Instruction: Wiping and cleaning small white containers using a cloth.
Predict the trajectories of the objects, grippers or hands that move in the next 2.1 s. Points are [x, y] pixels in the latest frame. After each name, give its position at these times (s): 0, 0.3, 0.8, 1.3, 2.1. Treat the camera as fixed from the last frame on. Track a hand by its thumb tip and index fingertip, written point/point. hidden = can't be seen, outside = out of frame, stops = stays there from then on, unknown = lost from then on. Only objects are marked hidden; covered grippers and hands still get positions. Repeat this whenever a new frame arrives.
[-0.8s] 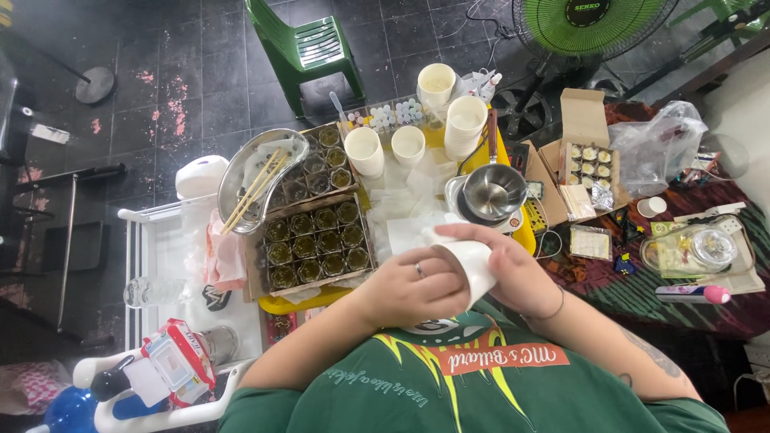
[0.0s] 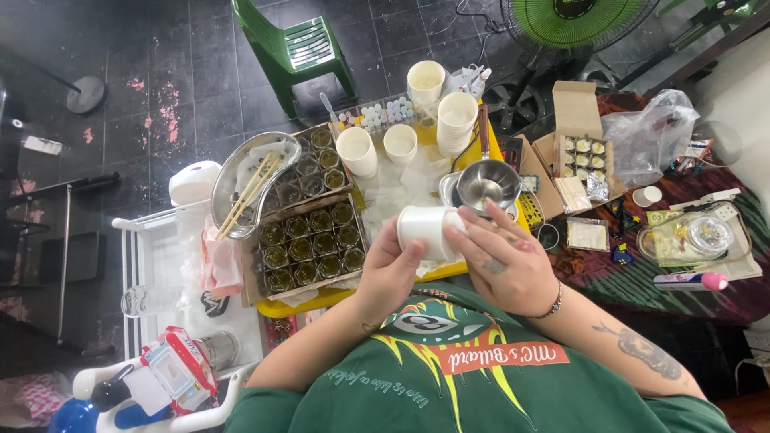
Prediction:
white paper cup: [426, 232] [429, 219] [348, 141] stops
white wiping cloth: [455, 229] [462, 256] [523, 234] [528, 230] [527, 236]
white paper cup: [401, 143] [401, 143] [401, 143] [398, 133] [400, 113]
left hand: [416, 243]/[422, 220] [438, 250]/[419, 249] [363, 149]/[354, 150] [406, 160]/[409, 140] [412, 136]/[405, 129]
right hand: [473, 248]/[448, 228] [479, 250]/[464, 231] [548, 228]/[540, 215] [554, 226]/[547, 218] [551, 229]/[541, 212]

